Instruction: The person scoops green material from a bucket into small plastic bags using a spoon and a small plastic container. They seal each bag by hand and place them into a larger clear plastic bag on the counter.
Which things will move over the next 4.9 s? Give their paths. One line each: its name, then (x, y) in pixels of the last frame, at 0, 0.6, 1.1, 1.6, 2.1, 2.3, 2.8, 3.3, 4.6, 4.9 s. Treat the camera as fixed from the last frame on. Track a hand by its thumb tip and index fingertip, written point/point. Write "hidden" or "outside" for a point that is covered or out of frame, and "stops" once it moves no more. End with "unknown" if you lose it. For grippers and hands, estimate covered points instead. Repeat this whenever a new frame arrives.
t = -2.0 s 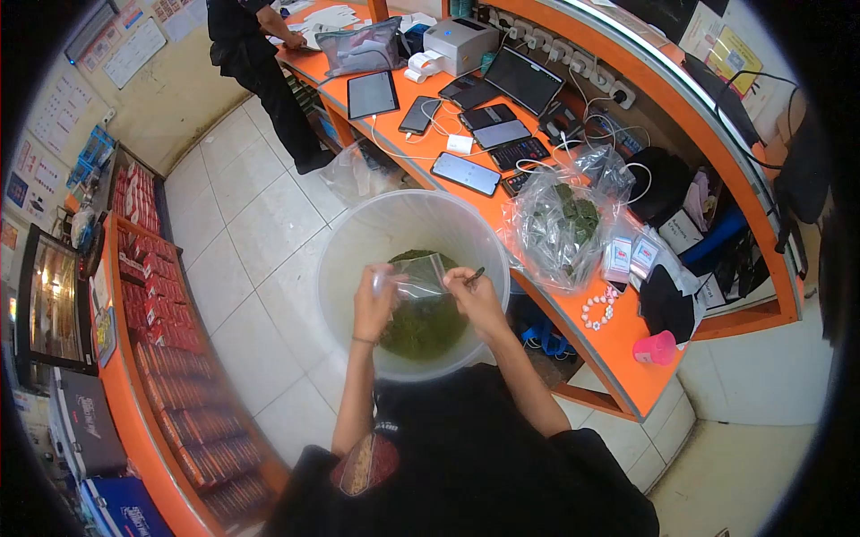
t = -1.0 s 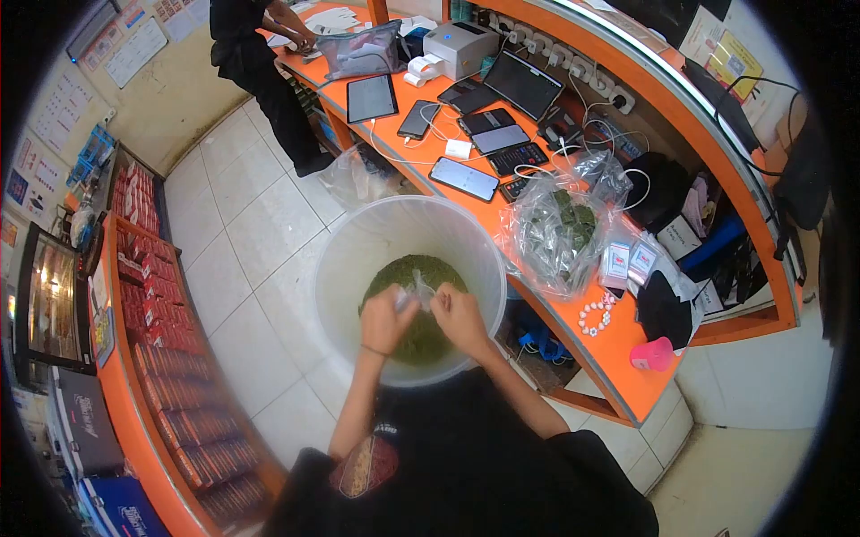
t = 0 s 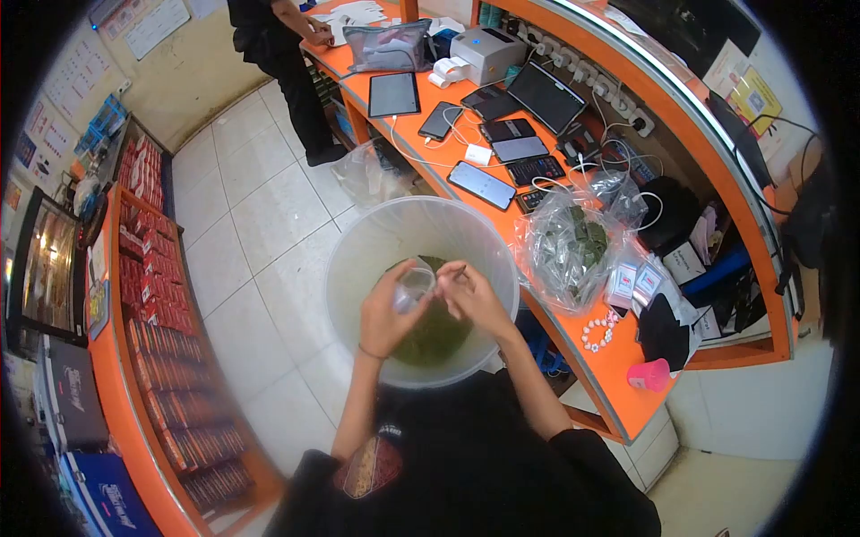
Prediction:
black long-handled spoon: (451, 285) (429, 298) (413, 306) (425, 283) (404, 291) (397, 294) (462, 261) (411, 284) (436, 291) (447, 303)
stack of empty small plastic bags: (402, 301) (347, 298) (349, 299) (354, 293) (347, 294) (344, 295) (356, 290) (376, 299) (383, 307) (384, 309)
small clear zip bag: (418, 283) (357, 277) (357, 277) (365, 276) (355, 274) (350, 273) (366, 275) (386, 288) (418, 303) (419, 306)
left hand: (429, 296)/(410, 257) (371, 278)/(340, 260) (374, 277)/(340, 255) (379, 275)/(346, 255) (370, 273)/(337, 258) (366, 271)/(331, 257) (381, 276)/(346, 255) (407, 292)/(359, 250) (406, 294)/(406, 289) (407, 293)/(409, 293)
right hand: (438, 281)/(441, 272) (371, 318)/(378, 317) (415, 264)/(414, 282) (432, 249)/(428, 264) (366, 307)/(374, 315) (395, 271)/(394, 287) (486, 232)/(471, 245) (427, 311)/(423, 294) (428, 308)/(433, 298) (439, 303)/(441, 303)

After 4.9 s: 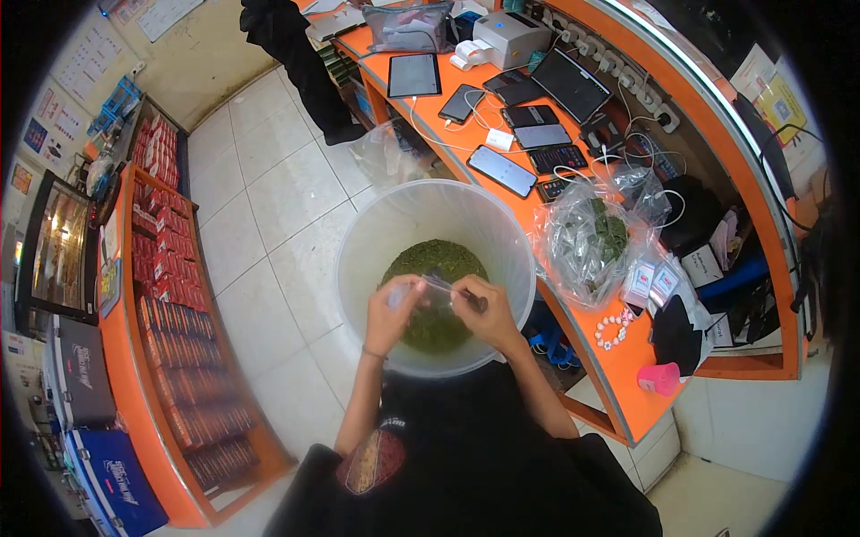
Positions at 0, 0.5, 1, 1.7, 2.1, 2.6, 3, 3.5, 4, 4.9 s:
black long-handled spoon: (461, 293) (449, 292) (467, 311) (491, 297) (505, 288) (497, 297) (500, 296) (495, 292) (491, 293) hidden
stack of empty small plastic bags: (396, 295) (412, 304) (441, 249) (451, 275) (421, 274) (430, 289) (425, 286) (427, 287) (417, 286) (442, 300)
small clear zip bag: (433, 294) (438, 304) (474, 264) hidden hidden hidden hidden hidden hidden hidden
left hand: (421, 280)/(423, 279) (439, 293)/(438, 291) (464, 244)/(459, 239) (477, 272)/(476, 251) (451, 272)/(447, 268) (460, 284)/(459, 277) (460, 284)/(460, 278) (456, 278)/(454, 282) (451, 276)/(434, 289) (461, 289)/(459, 286)
right hand: (453, 292)/(456, 292) (444, 298)/(451, 292) (462, 314)/(469, 308) (470, 286)/(471, 281) (479, 282)/(477, 283) (464, 292)/(466, 293) (467, 295)/(468, 295) (470, 285)/(467, 283) (469, 287)/(466, 287) (470, 284)/(470, 292)

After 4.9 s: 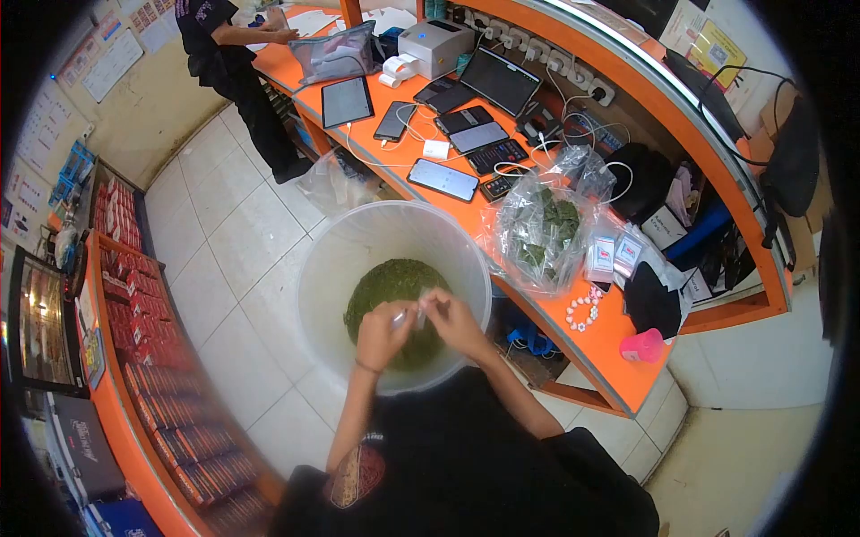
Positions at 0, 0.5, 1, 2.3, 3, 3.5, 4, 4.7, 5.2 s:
black long-handled spoon: hidden hidden (438, 309) hidden (422, 275) (384, 294) (428, 296) (422, 287) (421, 298)
stack of empty small plastic bags: (399, 318) (401, 317) (398, 319) (308, 330) (316, 326) (357, 306) (361, 311) (355, 313) (347, 314)
small clear zip bag: (421, 307) (418, 306) (411, 293) (314, 308) (321, 306) (366, 292) (375, 292) (383, 293) (382, 302)
left hand: (415, 304)/(413, 301) (412, 306)/(401, 306) (408, 303)/(398, 290) (333, 307)/(298, 293) (339, 304)/(306, 287) (387, 297)/(351, 268) (389, 299)/(350, 269) (378, 298)/(377, 292) (364, 292)/(368, 289)
right hand: (422, 298)/(425, 305) (419, 310)/(432, 311) (428, 296)/(433, 290) (352, 321)/(351, 323) (437, 246)/(427, 258) (406, 321)/(399, 309) (402, 300)/(408, 293) (400, 285)/(402, 285) (397, 295)/(400, 295)

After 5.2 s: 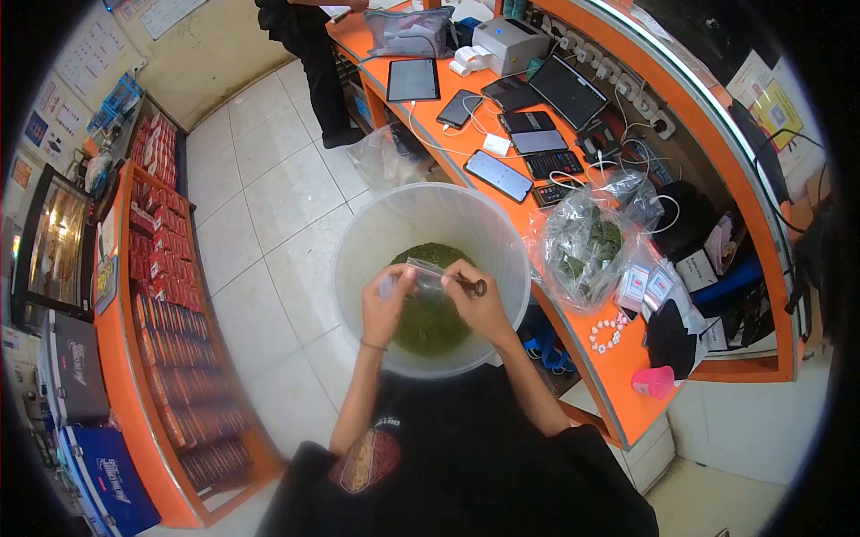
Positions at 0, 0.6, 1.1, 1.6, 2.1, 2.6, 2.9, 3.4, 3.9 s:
black long-handled spoon: (466, 285) (462, 287) (472, 288) (481, 289) (489, 290) (483, 295) hidden hidden hidden
stack of empty small plastic bags: (387, 286) (401, 290) (506, 243) (448, 271) (424, 275) (426, 287) (436, 296) (423, 297) (416, 293)
small clear zip bag: (426, 281) (434, 289) (551, 236) hidden hidden hidden hidden hidden hidden
small clear zip bag: hidden hidden hidden hidden (455, 290) (459, 288) (447, 287) (446, 284) (426, 264)
left hand: (410, 267)/(414, 266) (426, 277)/(425, 276) (532, 239)/(527, 224) (471, 260)/(470, 238) (446, 276)/(445, 264) (453, 280)/(451, 284) (452, 287)/(441, 288) (447, 289)/(442, 287) (432, 284)/(427, 281)
right hand: (444, 277)/(446, 278) (447, 284)/(448, 283) (459, 307)/(463, 300) (462, 282)/(462, 279) (469, 282)/(469, 284) (460, 285)/(466, 292) (453, 287)/(461, 289) (454, 284)/(455, 290) (441, 290)/(454, 272)

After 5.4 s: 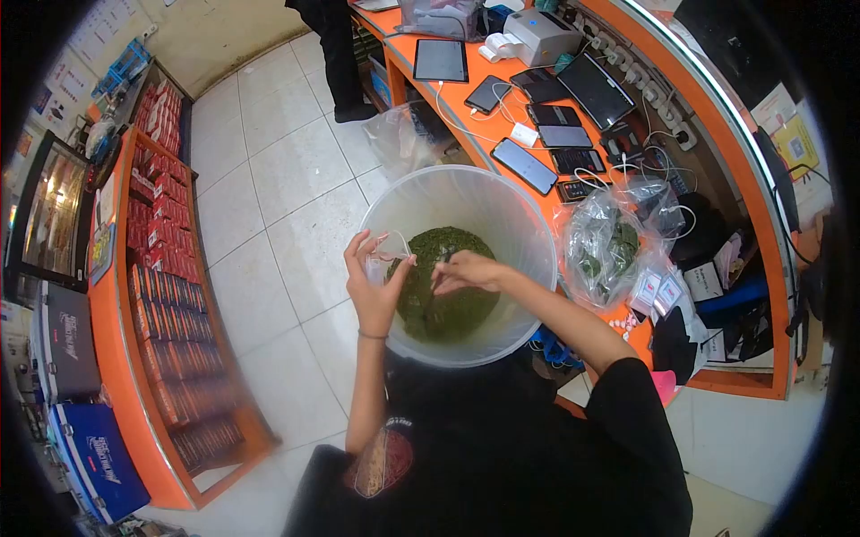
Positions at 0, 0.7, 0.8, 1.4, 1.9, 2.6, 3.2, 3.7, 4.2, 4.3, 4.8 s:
black long-handled spoon: (434, 293) (530, 238) (494, 250) (513, 271) (506, 263) (502, 267) (492, 272) (503, 272) (513, 273) stops
stack of empty small plastic bags: (376, 271) (422, 265) (432, 260) (440, 265) (426, 265) (420, 264) (437, 276) (557, 228) (472, 259) (465, 263) (429, 253)
small clear zip bag: (392, 248) (436, 251) (445, 250) (460, 256) (463, 254) (460, 263) (470, 265) (597, 243) hidden hidden hidden
left hand: (410, 255)/(373, 228) (442, 261)/(412, 217) (453, 260)/(422, 212) (466, 264)/(440, 218) (455, 256)/(451, 246) (449, 249)/(448, 251) (463, 265)/(461, 264) (578, 228)/(580, 199) (496, 253)/(493, 227) (489, 259)/(486, 233) (440, 245)/(436, 222)
right hand: (438, 260)/(434, 276) (561, 239)/(542, 235) (512, 281)/(515, 263) (489, 282)/(492, 276) (485, 256)/(486, 256) (479, 259)/(481, 258) (477, 268)/(481, 266) (491, 292)/(495, 287) (495, 264)/(493, 265) (489, 268)/(485, 269) (500, 264)/(501, 263)

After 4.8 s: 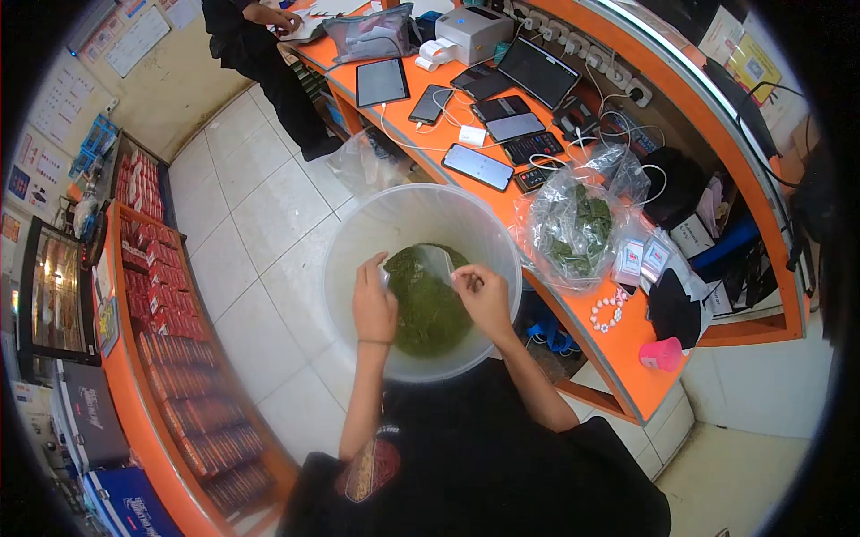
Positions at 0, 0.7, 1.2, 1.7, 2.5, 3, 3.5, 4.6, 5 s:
black long-handled spoon: (472, 283) (453, 291) (443, 273) (404, 250) (418, 272) (414, 264) (426, 330) (428, 257) (428, 275)
stack of empty small plastic bags: (384, 278) (408, 293) (402, 302) (344, 297) (336, 294) (383, 280) (364, 281) (373, 279) (388, 289)
small clear zip bag: (435, 266) (429, 281) (414, 282) (355, 277) (346, 274) (393, 268) (376, 263) (383, 267) (400, 279)
left hand: (392, 268)/(384, 247) (421, 289)/(409, 292) (427, 300)/(414, 259) (374, 282)/(342, 258) (370, 279)/(333, 255) (414, 278)/(368, 235) (399, 267)/(349, 235) (405, 274)/(360, 238) (417, 285)/(387, 247)
right hand: (454, 273)/(456, 272) (441, 285)/(450, 280) (425, 279)/(434, 260) (397, 256)/(404, 258) (424, 241)/(419, 258) (431, 282)/(428, 271) (421, 315)/(430, 318) (435, 295)/(430, 279) (408, 278)/(418, 270)

